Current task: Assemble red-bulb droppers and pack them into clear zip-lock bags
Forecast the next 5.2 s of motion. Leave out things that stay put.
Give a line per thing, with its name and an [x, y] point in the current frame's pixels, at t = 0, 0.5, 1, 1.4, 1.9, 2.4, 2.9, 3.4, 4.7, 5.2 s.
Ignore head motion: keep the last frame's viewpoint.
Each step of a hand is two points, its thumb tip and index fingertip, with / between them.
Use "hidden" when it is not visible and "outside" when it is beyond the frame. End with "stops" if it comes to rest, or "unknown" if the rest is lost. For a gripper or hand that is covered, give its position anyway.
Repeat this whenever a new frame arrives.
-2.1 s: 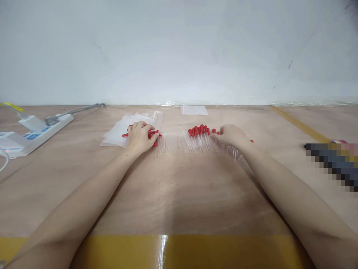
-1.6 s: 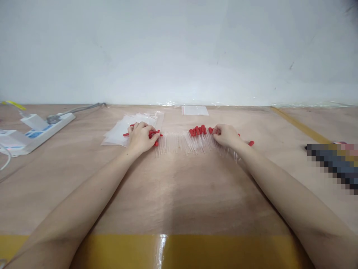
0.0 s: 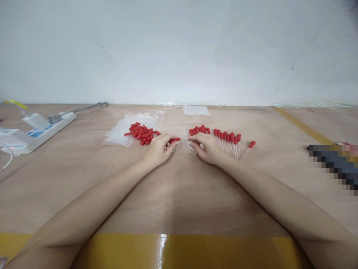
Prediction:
red rubber bulb: [175, 140] [175, 143] [177, 149] [179, 148] [225, 131] hidden hidden hidden hidden hidden
clear dropper tube: [188, 140] [186, 144] [188, 148] [187, 149] [231, 138] hidden hidden hidden hidden hidden
red rubber bulb: hidden hidden hidden hidden hidden [155, 134] [158, 126] [174, 141] [179, 150] [178, 147]
clear dropper tube: hidden hidden hidden hidden hidden hidden hidden [187, 140] [188, 150] [189, 148]
left hand: [178, 142]/[178, 140] [179, 144]/[180, 145] [182, 151]/[181, 151] [182, 151]/[182, 148] [159, 134]/[155, 134] [161, 134]/[160, 133] [161, 127]/[162, 125] [178, 144]/[177, 140] [182, 151]/[181, 150] [181, 151]/[181, 144]
right hand: [192, 143]/[187, 141] [191, 145]/[186, 145] [193, 148]/[188, 150] [190, 150]/[188, 154] [227, 140]/[230, 130] [210, 139]/[212, 141] [208, 137]/[212, 141] [195, 145]/[188, 140] [192, 150]/[188, 150] [193, 147]/[192, 152]

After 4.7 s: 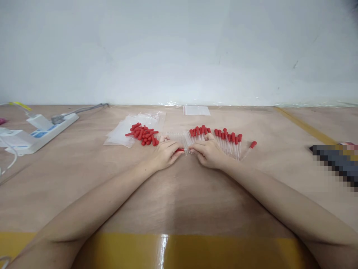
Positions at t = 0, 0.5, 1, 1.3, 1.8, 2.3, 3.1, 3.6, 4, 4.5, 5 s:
red rubber bulb: [180, 150] [179, 148] [218, 130] hidden hidden hidden hidden hidden hidden hidden hidden
clear dropper tube: [189, 150] [190, 148] [223, 138] hidden hidden hidden hidden hidden hidden hidden hidden
red rubber bulb: hidden hidden hidden hidden [151, 132] [152, 134] [177, 136] [177, 144] [178, 149] [189, 126] [210, 130]
clear dropper tube: hidden hidden hidden hidden hidden [204, 125] [189, 135] [188, 144] [188, 148] [199, 132] [217, 138]
left hand: [183, 151]/[182, 150] [182, 151]/[182, 144] [161, 135]/[156, 135] [160, 134]/[156, 136] [161, 132]/[155, 135] [159, 133]/[153, 137] [180, 140]/[180, 135] [181, 145]/[182, 146] [182, 150]/[183, 150] [174, 141]/[173, 128] [161, 135]/[157, 136]
right hand: [193, 150]/[189, 151] [194, 148]/[193, 152] [218, 137]/[224, 140] [208, 138]/[207, 139] [210, 136]/[213, 142] [208, 130]/[205, 130] [194, 137]/[191, 138] [192, 144]/[190, 147] [192, 148]/[193, 152] [203, 135]/[204, 140] [211, 134]/[220, 139]

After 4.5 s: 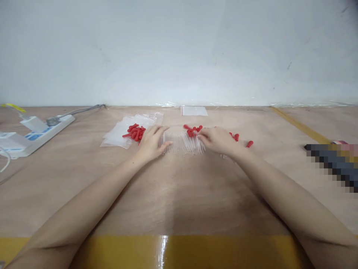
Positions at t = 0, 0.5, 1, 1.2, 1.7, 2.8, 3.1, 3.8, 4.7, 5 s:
red rubber bulb: [187, 127] [208, 131] hidden hidden hidden hidden hidden hidden hidden hidden
clear dropper tube: [196, 132] [214, 138] hidden hidden hidden hidden hidden hidden hidden hidden
red rubber bulb: hidden hidden hidden hidden [146, 136] [169, 134] [173, 136] [175, 145] [178, 148] [206, 124]
clear dropper tube: hidden hidden hidden hidden hidden [187, 137] [185, 139] [186, 146] [187, 149] [214, 131]
left hand: [172, 141]/[170, 129] [159, 136]/[155, 137] [158, 136]/[154, 138] [159, 137]/[154, 139] [154, 141]/[153, 140] [173, 136]/[167, 134] [176, 139]/[169, 137] [179, 147]/[181, 147] [181, 151]/[183, 148] [159, 140]/[154, 139]
right hand: [200, 135]/[201, 140] [209, 134]/[217, 139] [203, 140]/[207, 142] [203, 140]/[206, 142] [212, 141]/[217, 144] [189, 143]/[188, 140] [188, 143]/[190, 145] [191, 148]/[191, 151] [190, 150]/[193, 154] [210, 132]/[217, 139]

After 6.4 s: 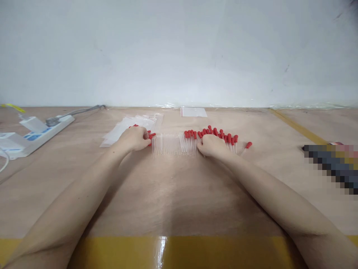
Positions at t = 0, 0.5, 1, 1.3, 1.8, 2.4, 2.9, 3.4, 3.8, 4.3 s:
red rubber bulb: [149, 137] [171, 146] [173, 145] [177, 152] [177, 156] [217, 124] [214, 131] hidden hidden hidden
clear dropper tube: hidden [190, 138] [185, 146] [186, 152] [186, 156] [224, 133] [220, 138] hidden hidden hidden
left hand: [148, 141]/[146, 141] [175, 147]/[175, 144] [176, 146]/[178, 145] [179, 154]/[180, 154] [180, 158]/[180, 157] [159, 138]/[157, 136] [152, 136]/[150, 136] [149, 136]/[148, 137] [151, 134]/[151, 136] [154, 130]/[152, 132]
right hand: [201, 144]/[203, 149] [194, 141]/[189, 139] [190, 148]/[184, 148] [193, 150]/[186, 151] [188, 155]/[185, 158] [219, 132]/[222, 138] [212, 134]/[217, 137] [198, 145]/[199, 147] [199, 146]/[201, 150] [198, 143]/[199, 147]

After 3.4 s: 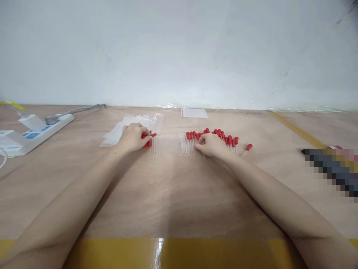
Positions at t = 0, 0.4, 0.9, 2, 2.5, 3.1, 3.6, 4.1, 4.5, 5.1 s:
red rubber bulb: hidden hidden [155, 130] [172, 153] [173, 158] [174, 163] [186, 142] [215, 131] hidden hidden
clear dropper tube: hidden hidden hidden [185, 153] [184, 158] [184, 162] [198, 146] [221, 140] hidden hidden
red rubber bulb: hidden hidden hidden hidden hidden hidden hidden hidden [142, 143] [167, 146]
left hand: [150, 136]/[148, 137] [152, 135]/[151, 136] [155, 131]/[153, 132] [175, 155]/[176, 153] [176, 159]/[177, 159] [178, 166]/[177, 165] [172, 156]/[170, 144] [149, 141]/[148, 139] [150, 142]/[149, 142] [164, 150]/[168, 146]
right hand: [198, 146]/[200, 148] [199, 147]/[202, 151] [199, 145]/[200, 149] [192, 157]/[187, 155] [191, 160]/[187, 161] [190, 161]/[189, 165] [202, 146]/[202, 152] [218, 137]/[223, 144] [211, 136]/[217, 141] [197, 144]/[197, 145]

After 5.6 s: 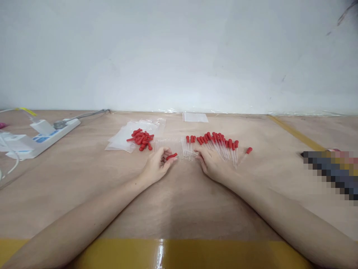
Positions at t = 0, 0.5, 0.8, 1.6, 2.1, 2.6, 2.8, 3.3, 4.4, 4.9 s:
red rubber bulb: [172, 156] [177, 159] [179, 166] [178, 163] [176, 161] [219, 133] [221, 136] hidden hidden hidden
clear dropper tube: [195, 152] [189, 159] [188, 166] [187, 162] [187, 161] [225, 141] [226, 144] hidden hidden hidden
left hand: [175, 159]/[172, 154] [180, 162]/[181, 159] [180, 167]/[183, 166] [181, 165]/[183, 164] [181, 164]/[182, 155] [145, 138]/[144, 136] [147, 139]/[146, 140] [145, 138]/[145, 142] [143, 146]/[140, 147] [138, 140]/[136, 141]
right hand: [198, 157]/[194, 153] [196, 162]/[189, 160] [194, 166]/[189, 166] [191, 163]/[185, 164] [190, 161]/[186, 163] [223, 140]/[226, 145] [220, 140]/[225, 144] [189, 144]/[188, 144] [195, 147]/[197, 151] [210, 138]/[207, 137]

